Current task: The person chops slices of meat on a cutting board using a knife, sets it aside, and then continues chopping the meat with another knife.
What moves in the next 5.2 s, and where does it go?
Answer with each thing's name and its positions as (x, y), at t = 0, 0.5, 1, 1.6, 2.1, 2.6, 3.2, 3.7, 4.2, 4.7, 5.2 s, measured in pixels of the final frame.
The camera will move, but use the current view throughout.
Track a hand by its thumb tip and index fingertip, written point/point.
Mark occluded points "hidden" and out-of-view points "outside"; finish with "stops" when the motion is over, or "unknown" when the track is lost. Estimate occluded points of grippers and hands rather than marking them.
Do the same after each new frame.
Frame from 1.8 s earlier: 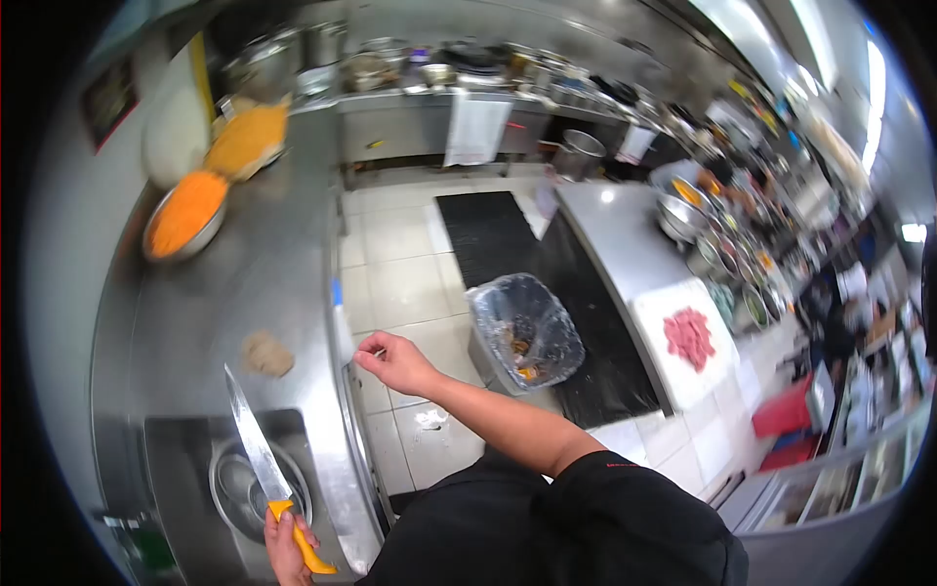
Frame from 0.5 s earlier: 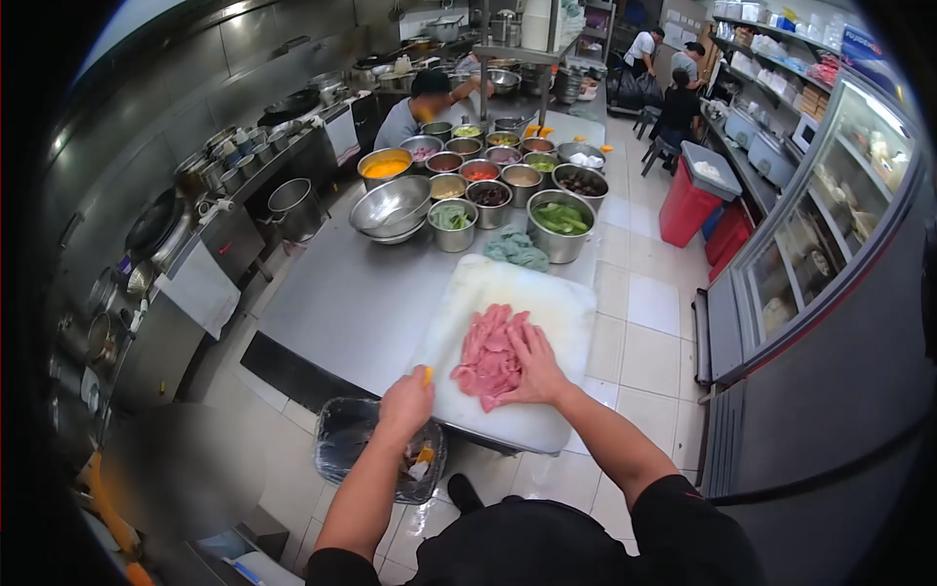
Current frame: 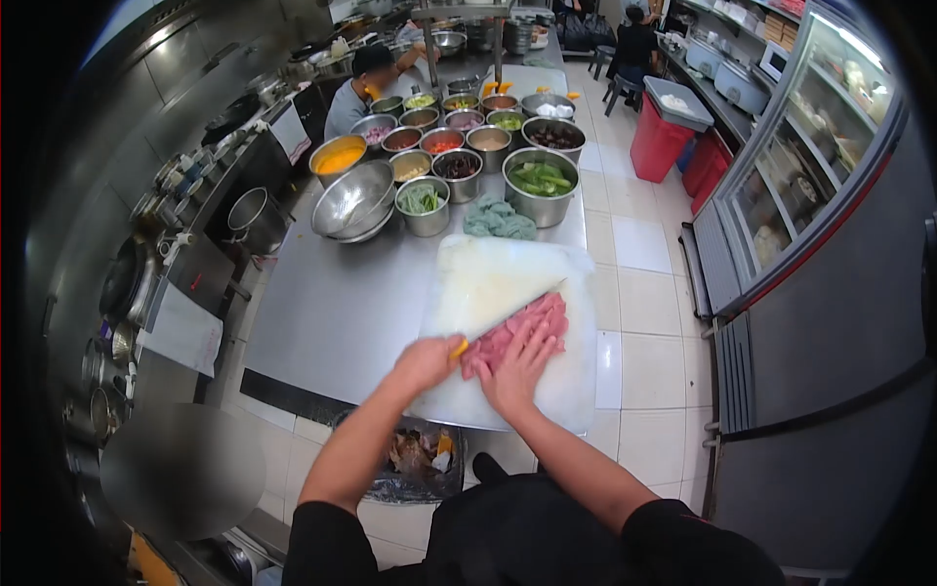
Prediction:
yellow-handled knife: (495, 324) (423, 350) (430, 384) (456, 395) (459, 393) (457, 427) (460, 422) (470, 373) (468, 370) (470, 415) (477, 383)
left hand: (457, 358)/(457, 347) (423, 404)/(409, 391) (442, 434)/(425, 428) (467, 447)/(445, 441) (468, 447)/(448, 449) (466, 476)/(444, 472) (466, 472)/(442, 470) (471, 420)/(448, 421) (471, 419)/(449, 420) (477, 463)/(452, 463) (483, 431)/(460, 433)
right hand: (475, 366)/(530, 322) (491, 367)/(492, 304) (464, 331)/(464, 316) (481, 359)/(480, 344) (477, 355)/(477, 348) (479, 355)/(479, 343) (480, 354)/(479, 344) (485, 352)/(482, 341) (488, 357)/(485, 345) (489, 354)/(489, 344) (493, 352)/(493, 342)

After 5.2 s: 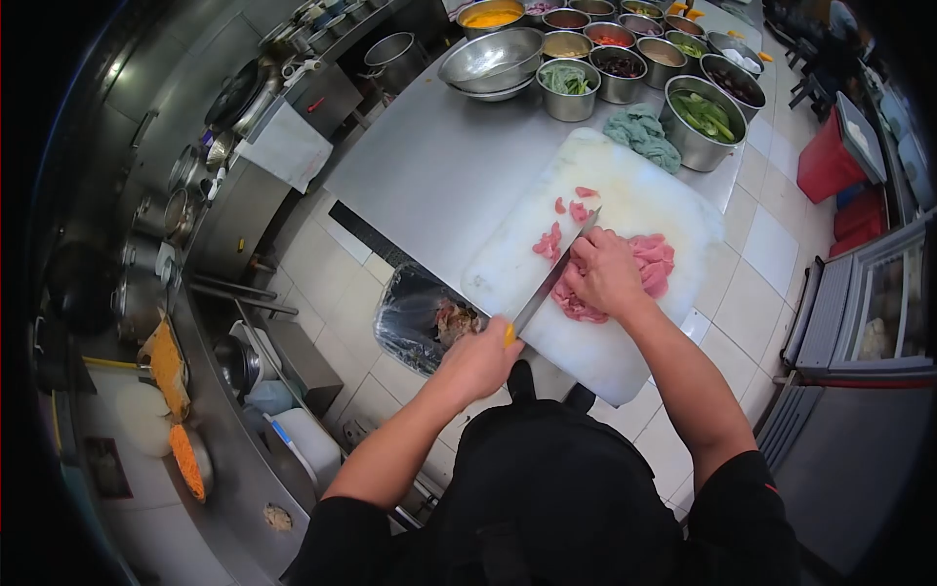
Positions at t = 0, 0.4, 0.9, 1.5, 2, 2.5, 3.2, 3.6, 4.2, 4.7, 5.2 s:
yellow-handled knife: (540, 293) (549, 276) (528, 301) (554, 265) (547, 296) (540, 308) (575, 246) (533, 322) (548, 294) (562, 285) (579, 257)
left hand: (518, 346)/(496, 336) (523, 326)/(503, 314) (504, 354)/(481, 342) (534, 318)/(511, 309) (527, 356)/(504, 347) (519, 361)/(496, 348) (555, 302)/(530, 293) (509, 377)/(488, 367) (521, 348)/(499, 335) (534, 343)/(513, 330) (552, 312)/(533, 300)
right hand: (575, 269)/(580, 258) (576, 270)/(579, 256) (575, 260)/(588, 235) (580, 267)/(585, 249) (578, 266)/(585, 251) (584, 264)/(589, 252) (588, 266)/(594, 253) (585, 265)/(590, 257) (591, 260)/(599, 247) (591, 266)/(596, 257) (588, 266)/(592, 254)

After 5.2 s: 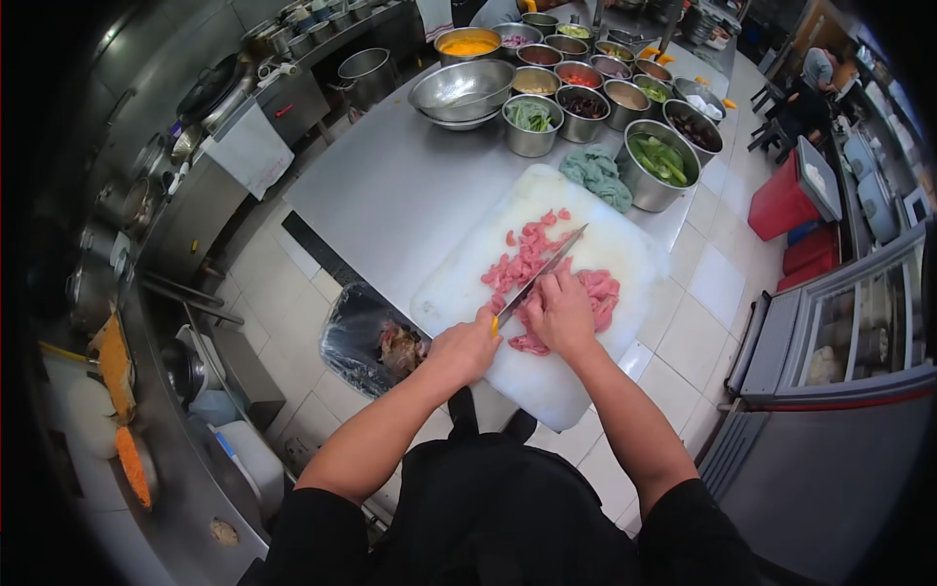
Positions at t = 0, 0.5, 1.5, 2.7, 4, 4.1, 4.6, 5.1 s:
yellow-handled knife: (527, 289) (510, 301) (522, 297) (506, 312) (511, 299) (514, 291) (512, 315) (514, 306)
left hand: (498, 340)/(480, 327) (481, 351)/(462, 337) (483, 346)/(467, 330) (469, 355)/(452, 339) (472, 343)/(455, 328) (480, 337)/(462, 323) (476, 366)/(459, 350) (478, 352)/(461, 337)
right hand: (535, 297)/(540, 286) (549, 315)/(572, 286) (543, 300)/(550, 289) (545, 303)/(553, 294) (526, 331)/(550, 290) (524, 326)/(552, 286) (539, 315)/(552, 292) (539, 313)/(548, 296)

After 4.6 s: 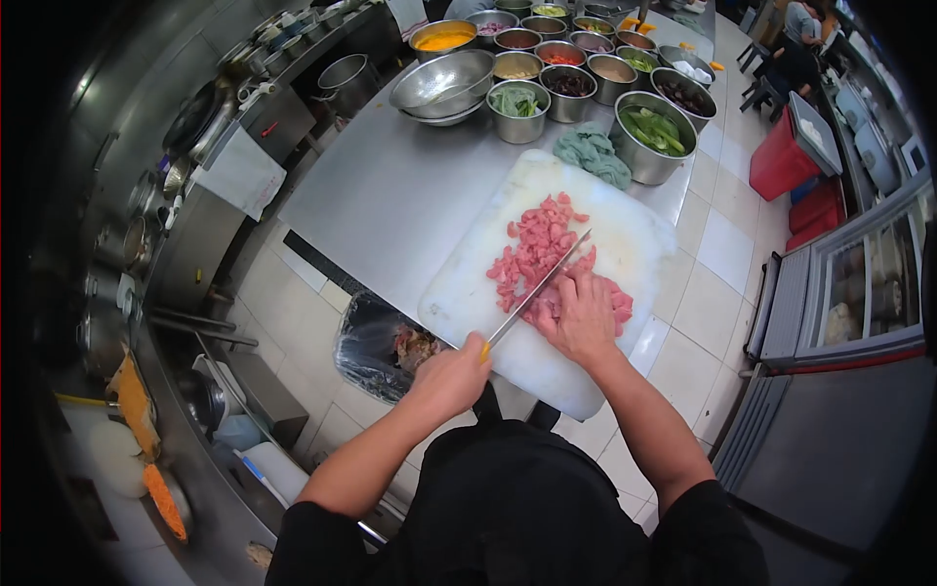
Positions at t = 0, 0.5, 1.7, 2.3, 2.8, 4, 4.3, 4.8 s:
yellow-handled knife: (521, 309) (522, 300) (508, 314) (514, 329) (541, 303) (529, 298) (537, 293) (506, 321)
left hand: (490, 365)/(471, 351) (491, 350)/(472, 337) (476, 369)/(456, 352) (480, 387)/(461, 369) (507, 358)/(485, 344) (501, 353)/(480, 340) (506, 349)/(490, 334) (471, 370)/(458, 352)
right hand: (548, 305)/(559, 280) (548, 303)/(556, 285) (558, 305)/(565, 291) (556, 308)/(558, 295) (559, 306)/(564, 295) (595, 258)/(597, 244) (549, 324)/(577, 274) (548, 303)/(562, 281)

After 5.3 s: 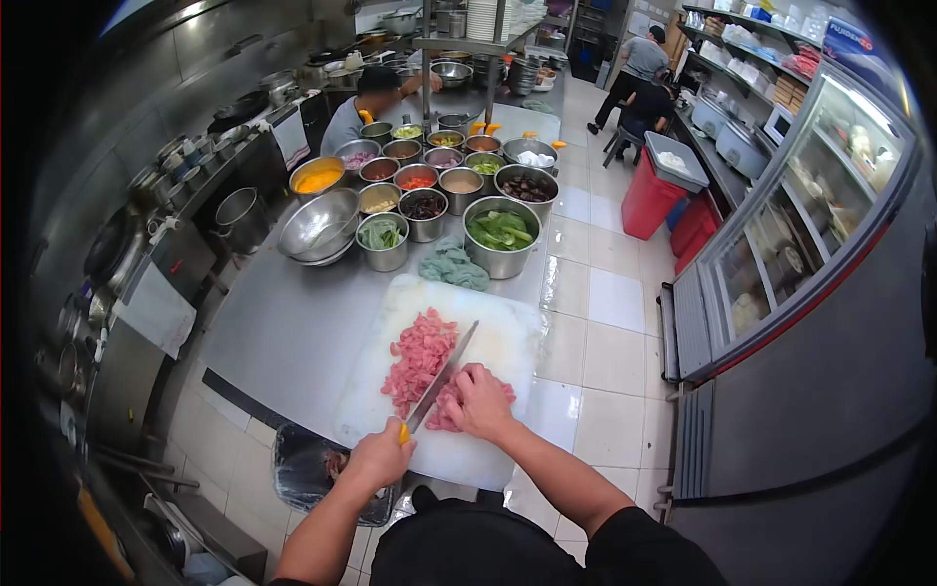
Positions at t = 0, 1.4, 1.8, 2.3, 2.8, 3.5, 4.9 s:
yellow-handled knife: (430, 394) (419, 432) (422, 425) (436, 395) (426, 429) (423, 408) (411, 408)
left hand: (413, 445)/(393, 433) (403, 484)/(382, 469) (406, 470)/(385, 459) (420, 445)/(400, 434) (413, 481)/(392, 471) (407, 455)/(392, 446) (385, 448)/(377, 440)
right hand: (447, 397)/(456, 380) (449, 397)/(456, 387) (453, 397)/(457, 383) (456, 398)/(458, 388) (453, 396)/(456, 388) (444, 422)/(460, 376) (441, 415)/(455, 379)

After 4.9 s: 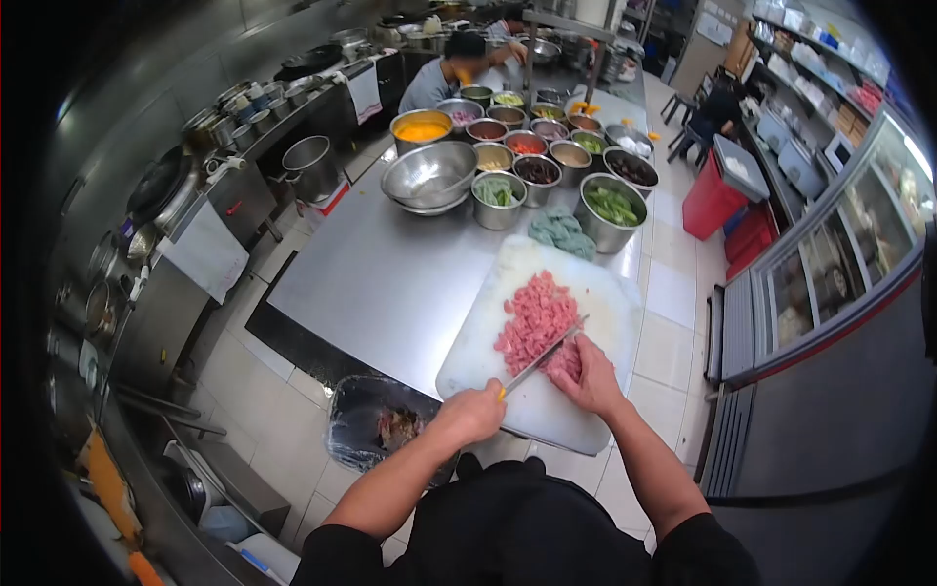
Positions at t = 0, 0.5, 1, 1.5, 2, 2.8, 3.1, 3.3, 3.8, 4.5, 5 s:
yellow-handled knife: (533, 365) (554, 356) (536, 371) (551, 366) (548, 363) (538, 385) (556, 352) (562, 362) (560, 365) (521, 387) (528, 386)
left hand: (503, 405)/(489, 397) (525, 405)/(509, 396) (511, 415)/(494, 403) (526, 412)/(506, 403) (522, 406)/(504, 395) (513, 430)/(496, 417) (535, 392)/(517, 378) (537, 405)/(519, 391) (535, 409)/(518, 397) (491, 429)/(471, 417) (497, 432)/(477, 423)
right hand: (557, 375)/(574, 341) (565, 363)/(571, 352) (562, 361)/(567, 353) (567, 363)/(572, 355) (566, 364)/(571, 356) (567, 365)/(572, 359) (574, 367)/(579, 356) (571, 367)/(577, 357) (568, 372)/(573, 364) (562, 376)/(576, 352) (561, 375)/(570, 353)

